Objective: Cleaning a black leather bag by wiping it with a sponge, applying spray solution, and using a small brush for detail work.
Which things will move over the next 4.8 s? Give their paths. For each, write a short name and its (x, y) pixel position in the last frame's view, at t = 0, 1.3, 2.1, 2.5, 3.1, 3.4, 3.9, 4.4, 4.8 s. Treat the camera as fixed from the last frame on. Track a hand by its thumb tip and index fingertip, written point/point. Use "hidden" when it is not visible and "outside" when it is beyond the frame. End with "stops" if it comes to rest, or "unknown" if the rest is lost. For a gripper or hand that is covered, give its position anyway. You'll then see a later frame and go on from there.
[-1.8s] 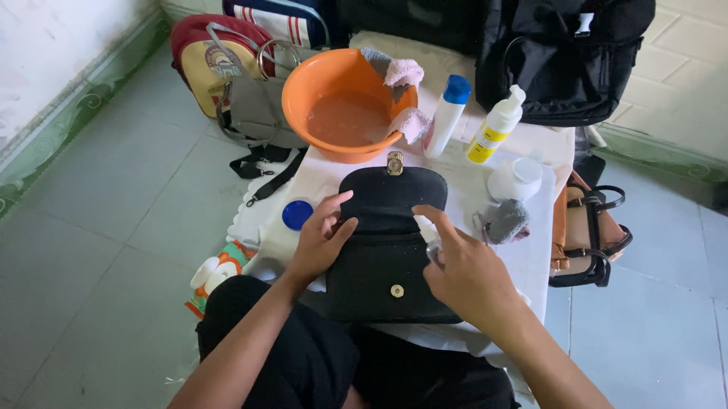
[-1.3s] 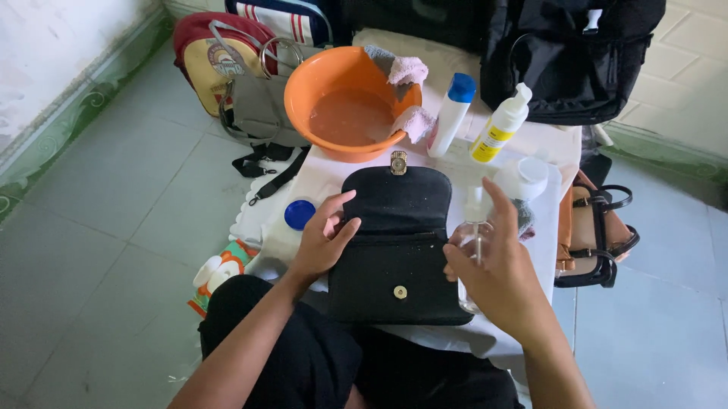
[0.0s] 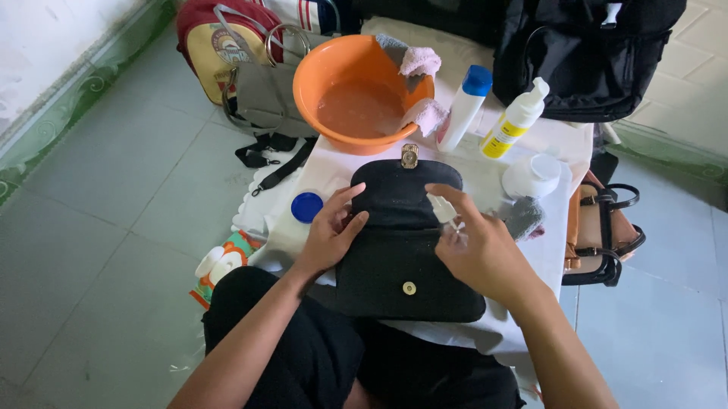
black leather flap handbag: (406, 243) (407, 243) (409, 242) (426, 234) (423, 212) (423, 211) (425, 212) (425, 205) (425, 199)
small clear spray bottle: (457, 233) (510, 351) (505, 352) (494, 364) (437, 318) (455, 315) (400, 331) (419, 319) (471, 271)
left hand: (362, 219)/(361, 187) (365, 217)/(364, 186) (362, 213)/(364, 186) (379, 192)/(385, 180) (373, 175)/(379, 162) (372, 174)/(377, 159) (373, 175)/(377, 161) (369, 168)/(374, 156) (368, 164)/(371, 150)
right hand: (449, 239)/(430, 186) (476, 343)/(502, 273) (478, 342)/(506, 288) (470, 341)/(524, 321) (438, 290)/(475, 281) (451, 291)/(485, 284) (389, 306)/(414, 292) (400, 297)/(430, 282) (455, 251)/(486, 232)

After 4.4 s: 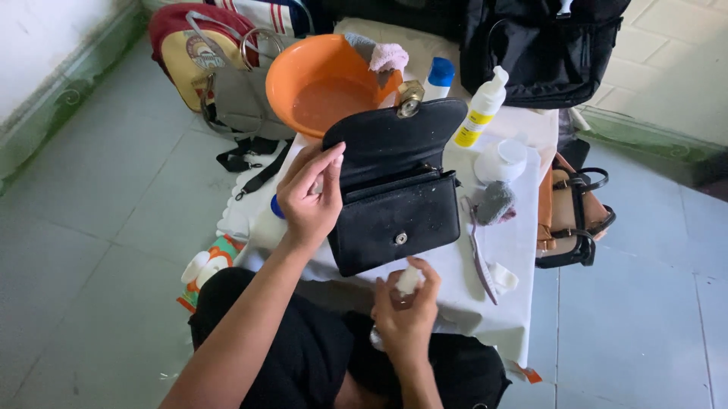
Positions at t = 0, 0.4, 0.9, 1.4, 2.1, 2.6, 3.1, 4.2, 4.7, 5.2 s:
black leather flap handbag: (394, 190) (394, 185) (392, 182) (388, 185) (380, 222) (380, 215) stops
small clear spray bottle: (397, 301) (447, 251) (424, 248) (578, 251) (550, 171) (541, 176) stops
pink and white toothbrush: (479, 257) (479, 257) (479, 257) (479, 257) (479, 257) (479, 257) (490, 246) (386, 244) (420, 241) (396, 264)
left hand: (338, 158)/(342, 146) (338, 155)/(339, 141) (335, 156)/(337, 145) (324, 157)/(322, 144) (326, 187)/(321, 170) (321, 197)/(322, 179) (328, 203)/(321, 178) stops
right hand: (379, 282)/(406, 266) (430, 236)/(457, 215) (405, 233)/(425, 216) (588, 223)/(637, 234) (537, 160)/(570, 145) (534, 237)/(559, 236) (495, 266)/(506, 265) (416, 288)/(410, 261) (441, 286)/(440, 287) (429, 315)/(416, 280)

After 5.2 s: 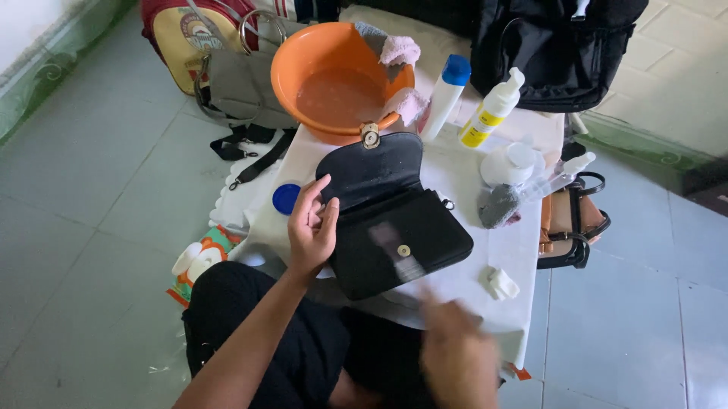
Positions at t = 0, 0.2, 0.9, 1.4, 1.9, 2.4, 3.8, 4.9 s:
pink and white toothbrush: (409, 269) (393, 275) (398, 297) (462, 293) (432, 312) (429, 290) (382, 258) (463, 235)
right hand: (435, 319)/(423, 283) (420, 327)/(404, 294) (427, 337)/(410, 303) (475, 346)/(473, 310) (459, 355)/(442, 319) (442, 337)/(443, 301) (408, 297)/(395, 268) (473, 274)/(469, 247)

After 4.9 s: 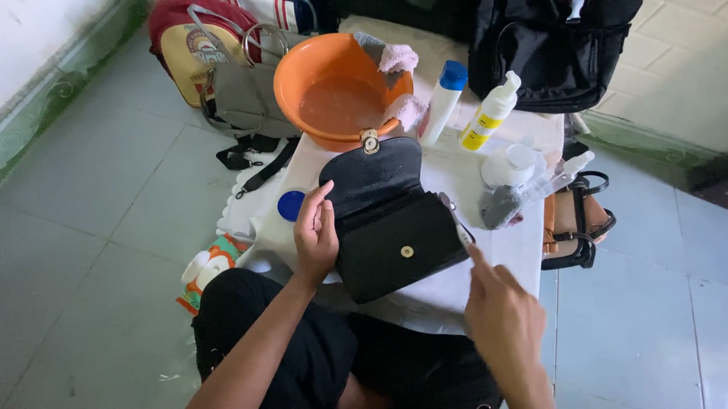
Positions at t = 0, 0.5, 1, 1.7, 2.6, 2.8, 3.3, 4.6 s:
pink and white toothbrush: (464, 235) (450, 265) (452, 294) (445, 300) (382, 274) (375, 269) (381, 258) (446, 235)
right hand: (475, 273)/(470, 246) (476, 308)/(463, 275) (473, 339)/(463, 304) (456, 347)/(460, 313) (402, 318)/(395, 283) (396, 310)/(384, 278) (395, 296)/(392, 268) (463, 270)/(454, 247)

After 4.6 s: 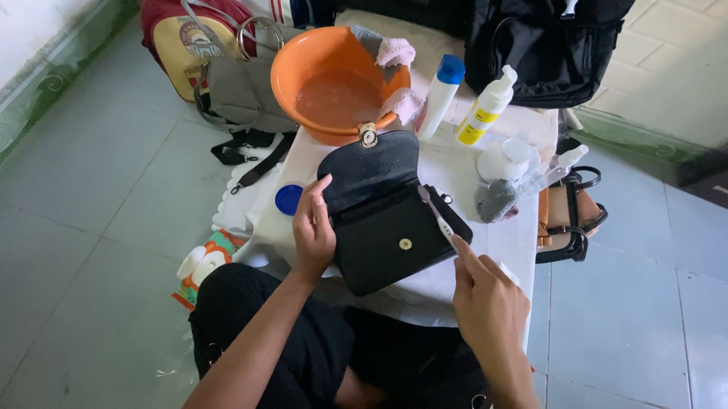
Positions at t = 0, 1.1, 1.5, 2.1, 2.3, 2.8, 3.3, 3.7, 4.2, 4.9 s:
pink and white toothbrush: (445, 228) (453, 284) (452, 289) (376, 272) (365, 268) (373, 298) (422, 297) (419, 311) (475, 280) (485, 253)
right hand: (461, 263)/(453, 240) (474, 326)/(466, 294) (460, 327)/(459, 300) (396, 311)/(388, 280) (384, 310)/(375, 280) (400, 334)/(390, 303) (440, 333)/(438, 301) (443, 355)/(438, 318) (491, 321)/(488, 290) (489, 268)/(488, 263)

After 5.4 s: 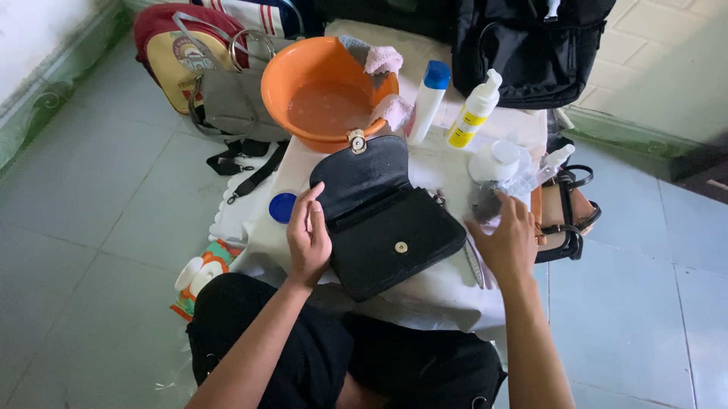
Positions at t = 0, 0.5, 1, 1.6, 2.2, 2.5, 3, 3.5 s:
grey and pink cleaning cloth: (487, 202) (534, 204) (518, 277) (460, 235) (430, 242) (396, 257) (346, 285) (471, 218)
right hand: (468, 221)/(499, 192) (561, 214)/(542, 208) (539, 236)/(519, 243) (457, 229)/(459, 228) (428, 250)/(426, 247) (397, 272)/(393, 256) (351, 296)/(349, 287) (479, 215)/(478, 208)

